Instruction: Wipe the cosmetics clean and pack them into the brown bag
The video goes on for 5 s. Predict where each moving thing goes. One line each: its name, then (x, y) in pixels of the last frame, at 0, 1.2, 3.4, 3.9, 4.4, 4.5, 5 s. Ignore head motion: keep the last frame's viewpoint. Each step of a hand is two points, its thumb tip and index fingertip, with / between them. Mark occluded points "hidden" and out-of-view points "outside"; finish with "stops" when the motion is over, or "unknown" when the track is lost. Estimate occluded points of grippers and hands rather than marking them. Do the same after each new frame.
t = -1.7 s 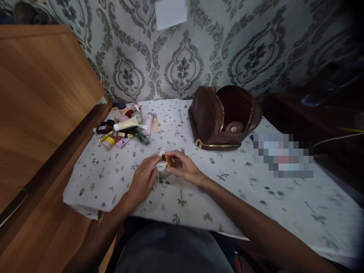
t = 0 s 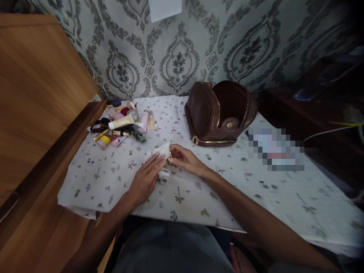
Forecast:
white wipe: (163, 152) (152, 159) (173, 153) (172, 152) (174, 153) (174, 153) (170, 149)
small jar with gold lid: (168, 158) (160, 161) (229, 82) hidden hidden hidden hidden
left hand: (156, 171)/(168, 159) (155, 146)/(159, 160) (180, 140)/(178, 144) (178, 143)/(174, 145) (182, 143)/(178, 147) (182, 143)/(179, 146) (172, 137)/(173, 142)
right hand: (168, 160)/(165, 148) (164, 171)/(160, 154) (227, 91)/(228, 83) unknown

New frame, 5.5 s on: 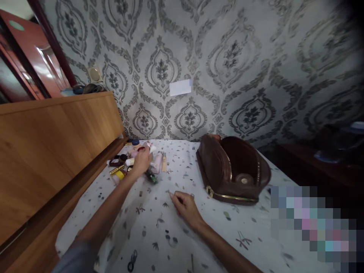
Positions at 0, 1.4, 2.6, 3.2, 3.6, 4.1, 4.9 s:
white wipe: (151, 151) (165, 187) (160, 200) (171, 188) (170, 188) (160, 197) (166, 193)
frosted round jar with gold lid: hidden (171, 196) (172, 193) (178, 191) (177, 194) (172, 195) (175, 200)
left hand: (151, 155)/(152, 152) (158, 183)/(162, 177) (164, 189)/(164, 197) (164, 194)/(173, 189) (163, 195)/(173, 195) (160, 191)/(161, 195) (162, 194)/(167, 197)
right hand: (169, 193)/(178, 207) (170, 206)/(173, 193) (172, 203)/(177, 189) (175, 195)/(181, 191) (181, 189)/(177, 193) (182, 195)/(174, 196) (172, 211)/(174, 185)

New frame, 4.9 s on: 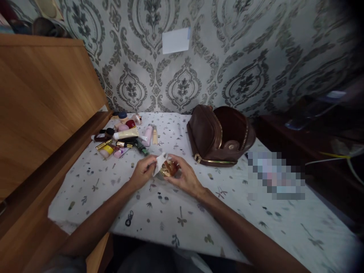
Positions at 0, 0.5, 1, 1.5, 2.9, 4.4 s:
white wipe: (160, 162) (159, 160) (163, 161) (168, 172) (156, 180) (162, 175)
frosted round jar with gold lid: (167, 168) (162, 171) (163, 172) (170, 175) (165, 174) (170, 176)
left hand: (156, 163)/(160, 165) (155, 161)/(157, 161) (160, 165)/(161, 160) (170, 180)/(173, 172) (151, 185)/(159, 173) (169, 183)/(162, 164)
right hand: (165, 177)/(167, 155) (160, 183)/(161, 166) (162, 183)/(162, 165) (163, 183)/(164, 172) (161, 187)/(161, 167) (165, 179)/(163, 161)

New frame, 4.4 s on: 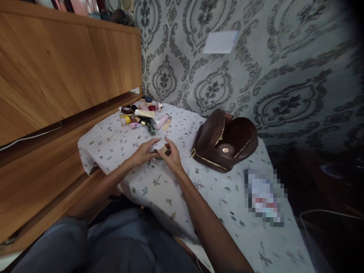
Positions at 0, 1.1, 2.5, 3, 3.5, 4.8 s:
white wipe: (157, 146) (170, 145) (160, 148) (163, 148) (165, 151) (165, 153)
frosted round jar with gold lid: (163, 151) hidden (192, 130) (232, 130) hidden hidden
left hand: (160, 153)/(161, 140) (164, 155)/(173, 141) (168, 138)/(163, 144) (171, 137)/(165, 146) (174, 141)/(167, 149) (174, 143)/(168, 150)
right hand: (159, 150)/(163, 139) (176, 139)/(172, 137) (192, 135)/(201, 123) (228, 136)/(231, 134) (217, 138)/(220, 136) (219, 162)/(219, 150)

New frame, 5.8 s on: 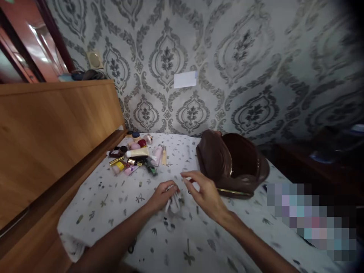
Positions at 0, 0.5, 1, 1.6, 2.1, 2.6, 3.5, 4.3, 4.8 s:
white wipe: (173, 202) (152, 170) hidden hidden hidden (172, 191) (167, 200) (166, 196) (179, 214)
round pink compact: (148, 139) (148, 139) (150, 140) (175, 177) (171, 195) (171, 196) (173, 195) stops
left hand: (178, 185)/(178, 192) (156, 155)/(156, 161) (157, 137)/(157, 133) (165, 179)/(174, 171) (154, 208)/(163, 199) (168, 190)/(176, 186) (163, 199)/(169, 202) (157, 204)/(170, 191) (175, 215)/(175, 213)
right hand: (185, 179)/(180, 177) (165, 184)/(163, 185) (168, 186)/(164, 187) (174, 183)/(184, 165) (167, 211)/(175, 180) (172, 212)/(175, 182) (171, 212)/(181, 175) (173, 213)/(181, 176) (178, 220)/(182, 177)

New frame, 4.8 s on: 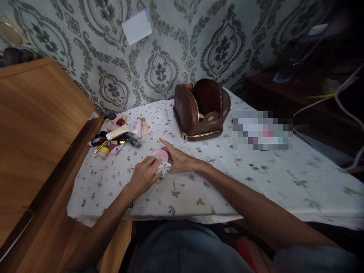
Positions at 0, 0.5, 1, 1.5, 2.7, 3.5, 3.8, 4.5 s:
white wipe: (163, 168) (167, 149) (148, 152) (147, 154) (150, 157) (157, 157) (155, 149) (159, 144)
round pink compact: (161, 156) (171, 150) (159, 157) (161, 153) (163, 154) (167, 152) stops
left hand: (160, 169)/(160, 168) (167, 152)/(166, 147) (149, 153)/(148, 158) (148, 154)/(148, 155) (151, 153)/(153, 157) (156, 159)/(158, 161) (153, 154)/(157, 148) (151, 154)/(157, 141)
right hand: (163, 172)/(159, 138) (170, 157)/(165, 133) (161, 167)/(157, 145) (158, 160)/(155, 146) (165, 160)/(160, 152) (166, 157)/(165, 152) (164, 150)/(168, 146) (164, 144)/(162, 147)

